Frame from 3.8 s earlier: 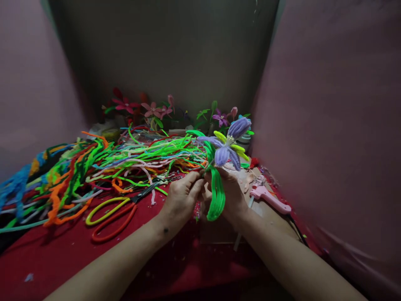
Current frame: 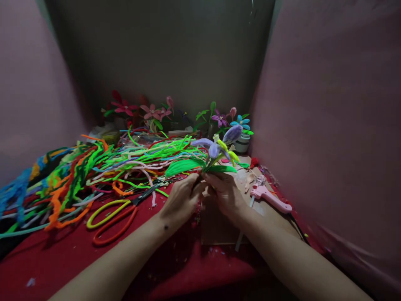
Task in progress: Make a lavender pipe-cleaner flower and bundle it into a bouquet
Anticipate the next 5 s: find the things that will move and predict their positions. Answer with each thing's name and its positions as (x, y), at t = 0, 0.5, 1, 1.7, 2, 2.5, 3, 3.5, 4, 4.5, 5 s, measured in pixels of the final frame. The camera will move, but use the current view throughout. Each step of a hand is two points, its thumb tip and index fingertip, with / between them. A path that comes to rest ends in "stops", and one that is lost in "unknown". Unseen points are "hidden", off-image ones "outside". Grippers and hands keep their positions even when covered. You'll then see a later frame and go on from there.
lavender and yellow pipe-cleaner bouquet: (212, 156) (212, 154) (218, 153) (210, 152) (215, 154) (214, 153) (220, 153) (210, 149) (215, 152) (214, 152) (221, 155)
right hand: (205, 176)/(206, 183) (204, 175)/(205, 181) (207, 175)/(209, 179) (204, 173)/(206, 178) (205, 174)/(201, 174) (204, 172)/(201, 177) (206, 175)/(203, 180) (200, 176)/(197, 178) (206, 173)/(202, 176) stops

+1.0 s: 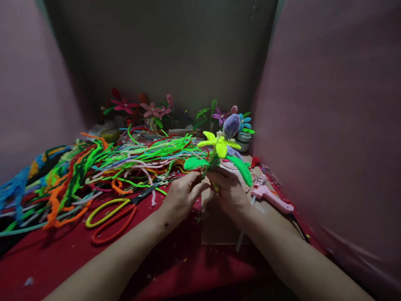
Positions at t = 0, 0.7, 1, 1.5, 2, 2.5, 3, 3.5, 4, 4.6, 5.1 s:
lavender and yellow pipe-cleaner bouquet: (219, 152) (210, 151) (215, 153) (215, 152) (221, 152) (210, 148) (216, 151) (214, 151) (222, 154) (226, 151) (223, 149)
left hand: (208, 183)/(208, 188) (205, 175)/(202, 188) (206, 183)/(206, 192) (207, 179)/(205, 195) (205, 180)/(207, 190) (203, 176)/(201, 191) (206, 179)/(207, 188) (206, 179)/(204, 191) (205, 184)/(205, 194) (207, 180)/(211, 191) (206, 178)/(209, 192)
right hand: (208, 175)/(209, 179) (205, 173)/(207, 178) (206, 173)/(202, 173) (204, 171)/(201, 177) (207, 174)/(203, 179) (200, 176)/(197, 178) (207, 172)/(203, 176) (204, 173)/(202, 181) (203, 174)/(201, 178) (207, 172)/(201, 178) (204, 174)/(194, 174)

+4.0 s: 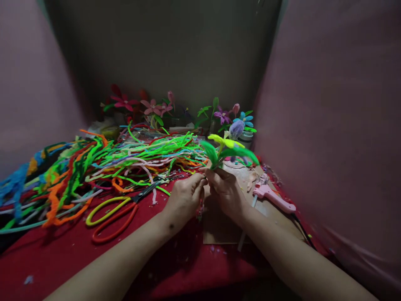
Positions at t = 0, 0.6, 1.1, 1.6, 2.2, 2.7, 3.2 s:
lavender and yellow pipe-cleaner bouquet: (224, 152) (229, 150) (225, 147) (217, 148) (227, 153) (214, 141) (215, 163)
left hand: (207, 182)/(207, 193) (210, 179)/(213, 190) (208, 177)/(211, 191) (208, 178)/(205, 190) (206, 181)/(206, 185) (201, 173)/(204, 184) (203, 182)/(206, 189)
right hand: (205, 173)/(203, 177) (209, 171)/(203, 177) (206, 173)/(195, 172) (204, 172)/(198, 173) (207, 173)/(201, 176) (207, 175)/(204, 186) unknown

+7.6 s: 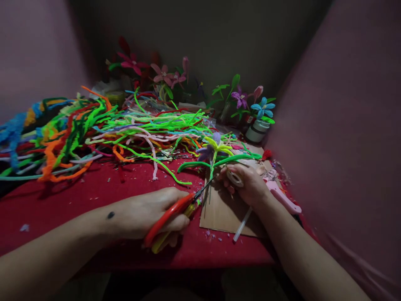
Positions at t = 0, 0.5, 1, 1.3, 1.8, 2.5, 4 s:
lavender and yellow pipe-cleaner bouquet: (214, 156) (214, 158) (215, 158) (218, 158) (228, 124) (225, 123) (216, 141)
scissors with red and yellow handles: (179, 216) (139, 194) (111, 179) stops
right hand: (229, 169)/(223, 174) (228, 172)/(220, 176) (228, 172)/(220, 176) (229, 172)/(220, 176) (239, 184)/(231, 185) (221, 198)/(213, 198) (219, 184)/(211, 182)

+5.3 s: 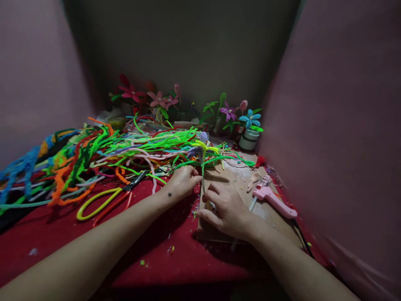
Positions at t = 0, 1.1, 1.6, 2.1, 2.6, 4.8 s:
lavender and yellow pipe-cleaner bouquet: (203, 156) (217, 136) (200, 149) (201, 157) (209, 152) (221, 173)
left hand: (205, 180)/(201, 181) (204, 174)/(204, 174) (199, 154)/(203, 151) (206, 169)/(204, 171) (200, 171)/(207, 170) (217, 183)/(204, 187)
right hand: (200, 210)/(205, 205) (209, 157)/(205, 165) (199, 169)/(203, 179) (203, 172)/(202, 177) (209, 168)/(208, 171) unknown

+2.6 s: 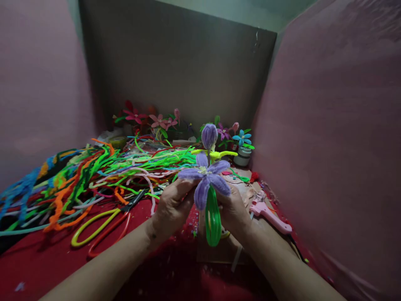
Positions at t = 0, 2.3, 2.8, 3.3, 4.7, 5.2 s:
lavender and yellow pipe-cleaner bouquet: (209, 171) (220, 191) (218, 184) (217, 180) (217, 163) (228, 161)
left hand: (201, 189)/(208, 188) (218, 200)/(206, 204) unknown

